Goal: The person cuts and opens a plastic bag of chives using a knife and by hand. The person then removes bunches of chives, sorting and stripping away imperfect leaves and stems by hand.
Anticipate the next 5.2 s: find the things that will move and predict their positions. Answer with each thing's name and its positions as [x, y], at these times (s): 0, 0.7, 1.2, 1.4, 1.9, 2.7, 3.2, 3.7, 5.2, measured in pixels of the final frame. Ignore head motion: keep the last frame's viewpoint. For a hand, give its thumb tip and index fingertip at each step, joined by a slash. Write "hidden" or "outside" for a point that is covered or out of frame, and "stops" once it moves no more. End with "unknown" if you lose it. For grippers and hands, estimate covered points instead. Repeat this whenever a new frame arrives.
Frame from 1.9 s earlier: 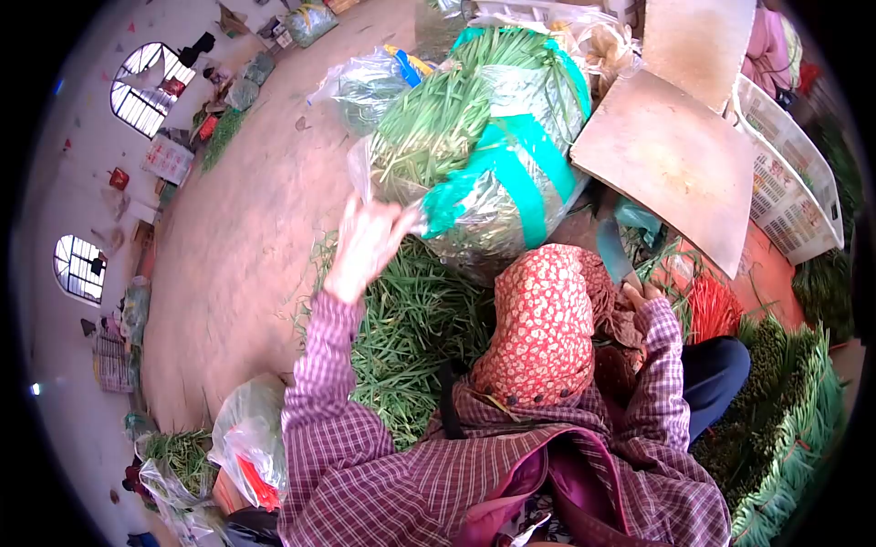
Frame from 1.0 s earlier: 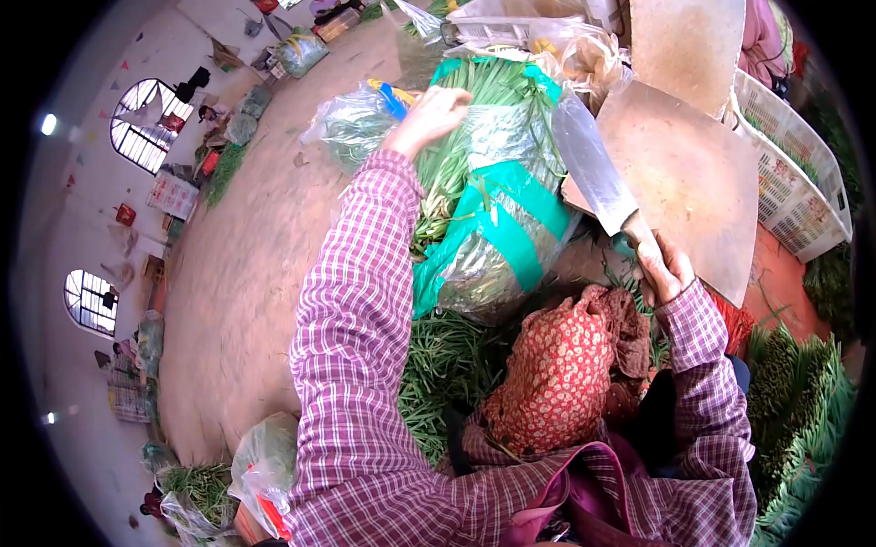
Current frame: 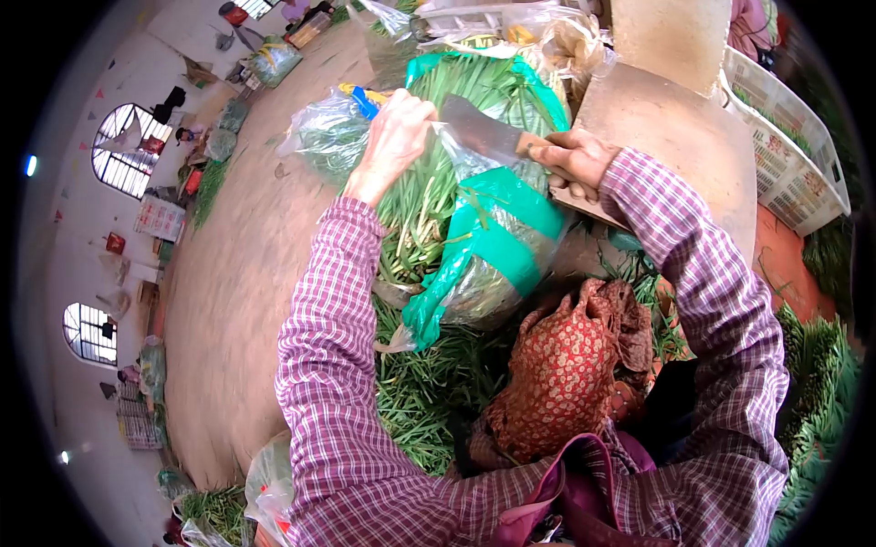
large knife with wooden handle: [493, 135] [595, 200] [632, 163] [630, 145] [622, 117] [607, 130] [570, 189] [613, 298] [592, 252]
large clear plastic bag of chives: [465, 189] [462, 200] [492, 183] [500, 177] [505, 169] [461, 189] [438, 212] [443, 212] [429, 247]
strip of green packing tape: [472, 223] [472, 223] [472, 223] [472, 223] [472, 223] [472, 223] [488, 229] [487, 237] [479, 271]
left hand: [429, 121]/[432, 120] [407, 159]/[381, 131] [537, 83]/[541, 72] [523, 68]/[528, 56] [522, 76]/[520, 68] [404, 108]/[401, 89] [460, 319]/[457, 308] [473, 347]/[476, 325] [439, 352]/[427, 343]
right hand: [529, 152]/[535, 153] [653, 249]/[645, 223] [674, 214]/[666, 209] [674, 195]/[665, 191] [661, 167]/[651, 166] [649, 170]/[641, 166] [635, 253]/[625, 238] [663, 332]/[668, 308] [665, 330]/[668, 286]

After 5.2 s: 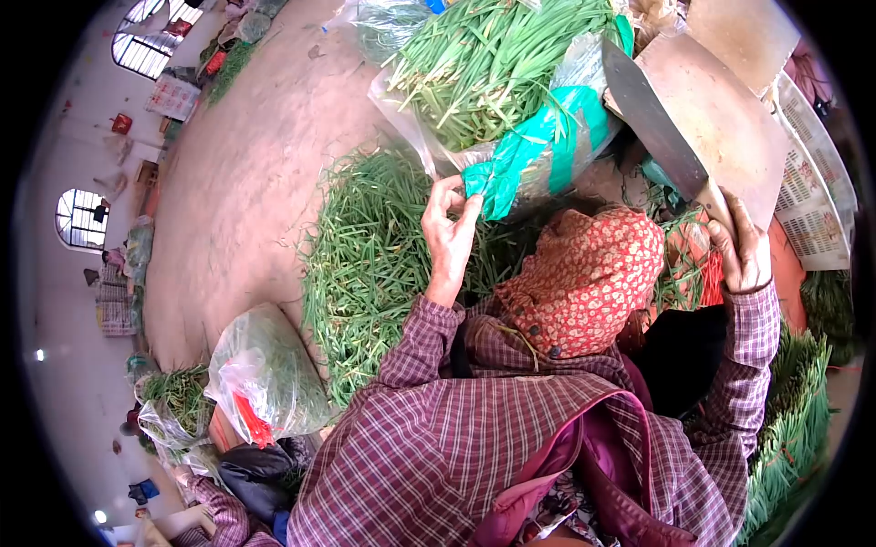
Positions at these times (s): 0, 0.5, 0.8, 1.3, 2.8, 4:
large knife with wooden handle: [661, 131] [645, 120] [627, 129] [637, 128] [671, 128] [664, 203]
large clear plastic bag of chives: [500, 89] [504, 89] [489, 94] [496, 88] [521, 104] [517, 91]
strip of green packing tape: [524, 148] [520, 142] [504, 141] [515, 134] [524, 242] [541, 201]
left hand: [478, 199]/[468, 186] [458, 193]/[459, 184] [445, 199]/[442, 176] [481, 188]/[460, 157] [492, 301]/[493, 298] [534, 229]/[524, 204]
right hand: [716, 223]/[721, 187] [696, 217]/[700, 184] [679, 222]/[682, 190] [680, 225]/[681, 198] [701, 216]/[700, 196] [702, 269]/[712, 240]

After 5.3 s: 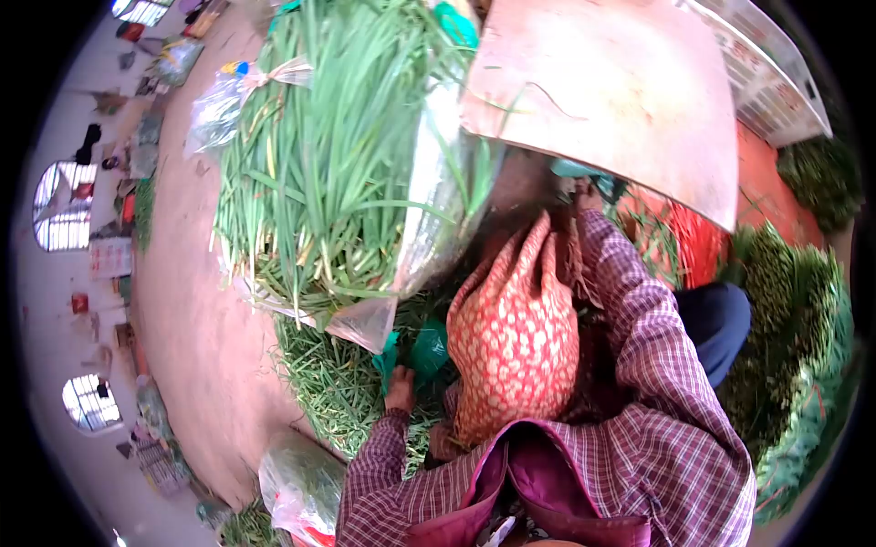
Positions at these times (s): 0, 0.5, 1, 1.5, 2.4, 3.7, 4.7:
large clear plastic bag of chives: [349, 164] [296, 207] [287, 255] [287, 255] [334, 176] [343, 171] [316, 197]
strip of green packing tape: [418, 353] [430, 351] [415, 361] [392, 391] stops
left hand: [417, 382]/[417, 374] [451, 382]/[447, 371] [434, 459]/[434, 451] [337, 438]/[330, 430] [221, 131]/[190, 100] [239, 228]/[244, 218] [241, 283]/[234, 270]
right hand: [578, 177]/[578, 183] [548, 211]/[558, 202] [503, 195]/[510, 192] [302, 317]/[279, 313] [255, 81]/[268, 55] [249, 134]/[249, 121] [266, 269]/[210, 249]

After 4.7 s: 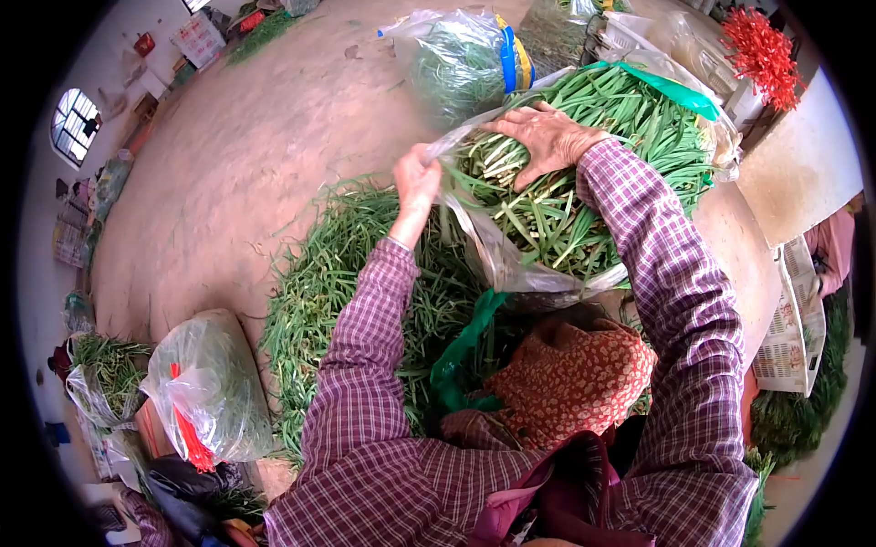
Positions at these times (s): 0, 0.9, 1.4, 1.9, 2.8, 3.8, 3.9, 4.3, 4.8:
bunch of chives: hidden [556, 151] [540, 129] [571, 114] [573, 133] [588, 128] [584, 131] [624, 102] [766, 81]
left hand: [435, 166]/[439, 152] [438, 191]/[421, 163] [498, 144]/[497, 122] [553, 112]/[546, 84] [557, 168]/[551, 152] [556, 95]/[559, 96] [555, 97]/[558, 96] [616, 107]/[593, 68] [614, 214]/[607, 159]
right hand: [520, 188]/[482, 123] [557, 171]/[548, 131] [539, 150]/[524, 101] [559, 133]/[551, 93] [585, 159]/[565, 106] [601, 168]/[592, 81] [595, 174]/[587, 87] [600, 113]/[617, 74] unknown

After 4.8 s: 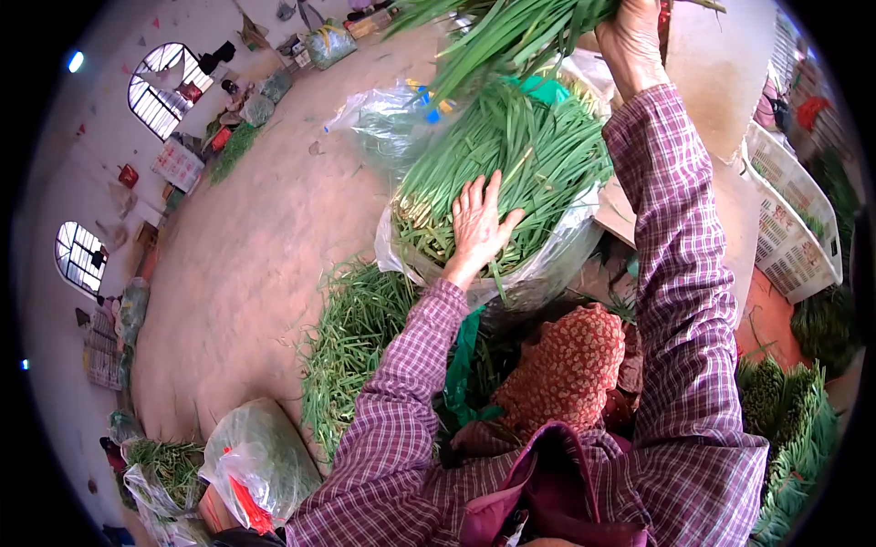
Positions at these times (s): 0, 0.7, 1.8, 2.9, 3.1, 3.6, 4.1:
bunch of chives: [541, 25] [443, 315] [366, 384] [327, 369] [318, 365] [326, 375] [344, 375]
left hand: [518, 212]/[493, 172] [457, 386]/[427, 315] [376, 436]/[370, 409] [297, 391]/[292, 348] [286, 388]/[278, 354] [304, 386]/[284, 354] [301, 395]/[302, 359]
right hand: outside [451, 238]/[417, 236] [428, 271]/[413, 255] [368, 357]/[395, 338] [428, 327]/[441, 325] [354, 353]/[362, 340] [399, 334]/[406, 327]

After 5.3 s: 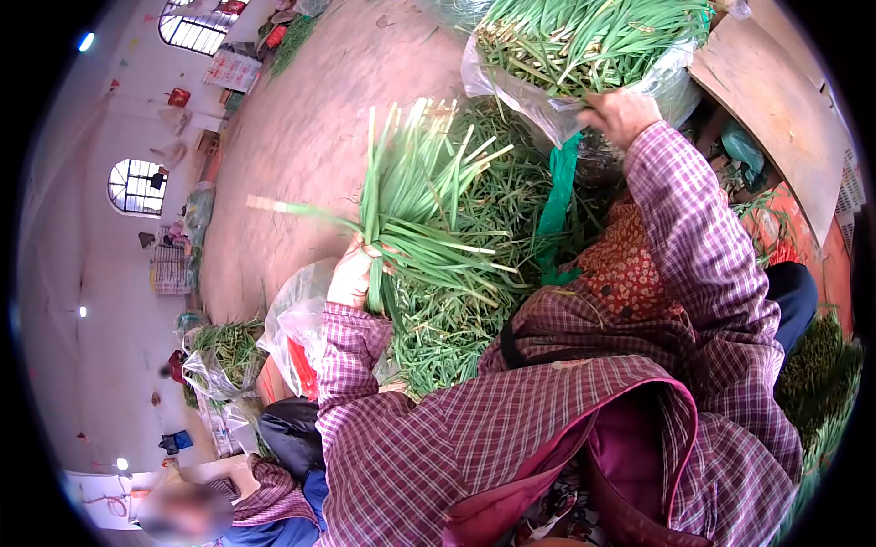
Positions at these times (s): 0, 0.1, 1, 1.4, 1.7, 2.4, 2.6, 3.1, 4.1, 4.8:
bunch of chives: [415, 205] [418, 203] [433, 211] [436, 210] [441, 207] [435, 216] [428, 216] [428, 220] [437, 225] [416, 229]
left hand: [376, 247]/[378, 231] [383, 245]/[385, 227] [400, 251]/[403, 231] [403, 252]/[405, 231] [408, 251]/[408, 230] [403, 259]/[409, 245] [399, 258]/[409, 253] [402, 259]/[418, 260] [423, 264]/[440, 259] [402, 268]/[415, 263]
right hand: [566, 120]/[580, 105] [519, 136]/[542, 113] [473, 136]/[501, 105] [504, 84]/[520, 84] [469, 126]/[495, 100] [514, 93]/[535, 86] [524, 140]/[533, 124] [529, 124]/[529, 110] [493, 139]/[506, 123] [548, 108]/[552, 95]

